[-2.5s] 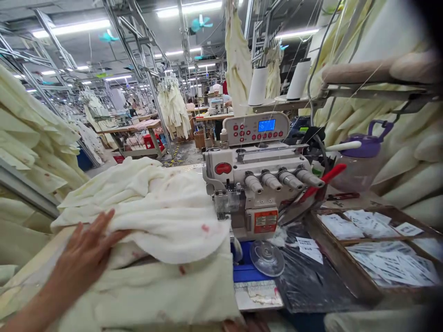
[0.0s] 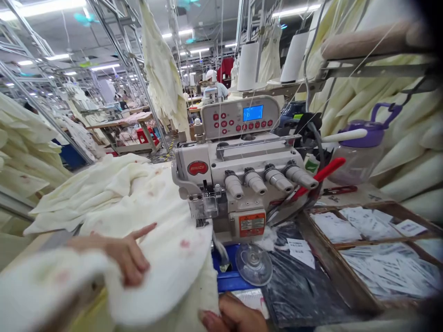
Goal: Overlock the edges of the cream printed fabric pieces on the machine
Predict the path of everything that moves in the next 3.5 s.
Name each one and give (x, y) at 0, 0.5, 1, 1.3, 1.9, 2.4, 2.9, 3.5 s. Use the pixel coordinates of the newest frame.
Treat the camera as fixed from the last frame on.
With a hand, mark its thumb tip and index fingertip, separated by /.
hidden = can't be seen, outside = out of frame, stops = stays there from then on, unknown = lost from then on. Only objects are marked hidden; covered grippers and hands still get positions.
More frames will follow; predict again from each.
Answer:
cream printed fleece garment: hidden (141, 251) (143, 251) (144, 251) (140, 253) (138, 274) (144, 281) (145, 281)

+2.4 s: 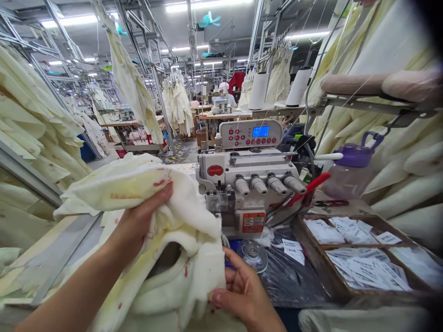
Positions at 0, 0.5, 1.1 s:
left hand: (174, 186)/(168, 176) (186, 186)/(181, 180) (189, 183)/(185, 177)
right hand: (210, 294)/(211, 251) (213, 269)/(210, 261) (212, 259)/(208, 258)

